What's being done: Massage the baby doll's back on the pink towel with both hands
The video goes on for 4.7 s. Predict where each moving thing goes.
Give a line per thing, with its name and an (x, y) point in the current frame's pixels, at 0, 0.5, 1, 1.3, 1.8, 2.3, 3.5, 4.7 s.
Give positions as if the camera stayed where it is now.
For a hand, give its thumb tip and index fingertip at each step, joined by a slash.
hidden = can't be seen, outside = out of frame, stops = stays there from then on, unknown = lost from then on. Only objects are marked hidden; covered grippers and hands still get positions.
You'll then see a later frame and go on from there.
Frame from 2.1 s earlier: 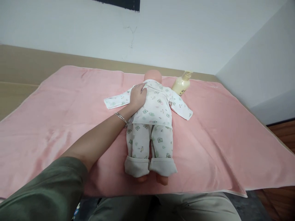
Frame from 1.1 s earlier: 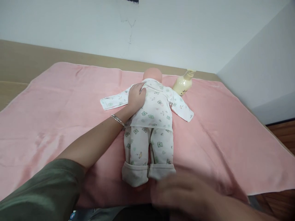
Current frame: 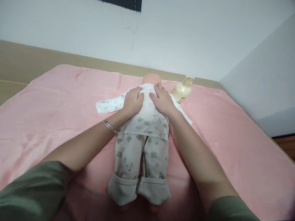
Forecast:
left hand: (141, 93)/(144, 89) (143, 93)/(145, 89) (143, 92)/(145, 89) (147, 97)/(147, 90) (147, 96)/(145, 97) (144, 92)/(143, 97) (145, 93)/(145, 95) (145, 93)/(145, 93)
right hand: (149, 93)/(151, 87) (149, 97)/(151, 90) (151, 99)/(152, 97) (151, 92)/(155, 92) (152, 92)/(154, 95) (149, 98)/(151, 107) (150, 95)/(153, 94) (151, 94)/(151, 97)

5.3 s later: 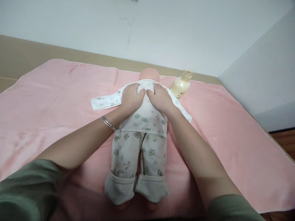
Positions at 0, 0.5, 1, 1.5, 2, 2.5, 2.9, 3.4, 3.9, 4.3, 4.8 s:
left hand: (142, 88)/(142, 87) (142, 89)/(143, 93) (142, 92)/(143, 95) (142, 92)/(141, 96) (140, 85)/(141, 95) (143, 93)/(143, 97) (141, 86)/(141, 95) (145, 92)/(142, 99) (145, 88)/(143, 93) (143, 90)/(147, 87) (140, 90)/(143, 85)
right hand: (148, 88)/(152, 86) (148, 91)/(153, 95) (149, 90)/(150, 91) (151, 89)/(150, 93) (146, 93)/(147, 104) (149, 90)/(150, 94) (151, 97)/(150, 105) (149, 89)/(150, 98) (147, 91)/(148, 101) (152, 84)/(148, 75) (147, 90)/(144, 79)

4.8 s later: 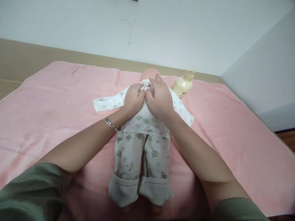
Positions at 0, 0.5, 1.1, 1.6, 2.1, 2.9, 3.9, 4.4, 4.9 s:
left hand: (142, 90)/(145, 85) (142, 90)/(145, 85) (141, 90)/(145, 85) (142, 90)/(145, 85) (143, 89)/(143, 88) (145, 89)/(143, 87) (139, 85)/(143, 82) unknown
right hand: (150, 91)/(146, 80) (155, 86)/(150, 72) (149, 92)/(146, 84) (154, 87)/(154, 72) (154, 89)/(156, 70) (150, 88)/(156, 90) (155, 75)/(158, 74) (192, 44)/(199, 36) (178, 59)/(173, 70)

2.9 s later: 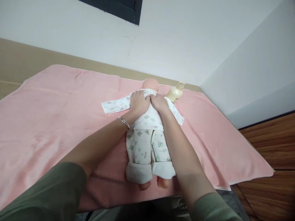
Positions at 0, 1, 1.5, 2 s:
right hand: (151, 93)/(154, 95) (158, 85)/(159, 83) (183, 66)/(186, 60) (173, 74)/(168, 81)

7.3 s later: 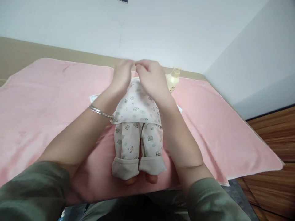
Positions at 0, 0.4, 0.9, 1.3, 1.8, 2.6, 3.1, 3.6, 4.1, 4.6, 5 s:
left hand: (128, 63)/(134, 62) (133, 82)/(139, 84) (133, 83)/(140, 83) (133, 84)/(139, 82) (132, 84)/(138, 82) (133, 84)/(139, 82) (132, 84)/(138, 82) (132, 84)/(138, 82) (141, 88)/(144, 85) (142, 89)/(144, 84) (138, 83)/(141, 84)

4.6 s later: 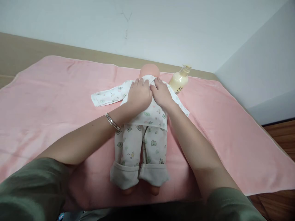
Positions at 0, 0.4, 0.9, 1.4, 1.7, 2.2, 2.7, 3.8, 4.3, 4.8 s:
left hand: (147, 88)/(149, 83) (143, 82)/(145, 82) (143, 83)/(144, 80) (141, 81)/(142, 89) (143, 84)/(143, 90) (142, 81)/(142, 89) (145, 85)/(145, 91) (143, 82)/(147, 86) (143, 82)/(146, 84) (143, 83)/(146, 81)
right hand: (151, 84)/(151, 78) (146, 91)/(148, 83) (148, 83)/(150, 79) (146, 88)/(149, 84) (149, 85)/(154, 78) (148, 87)/(147, 87) (149, 85)/(149, 86) (150, 84)/(148, 89) (150, 83)/(149, 82) (150, 84)/(149, 81)

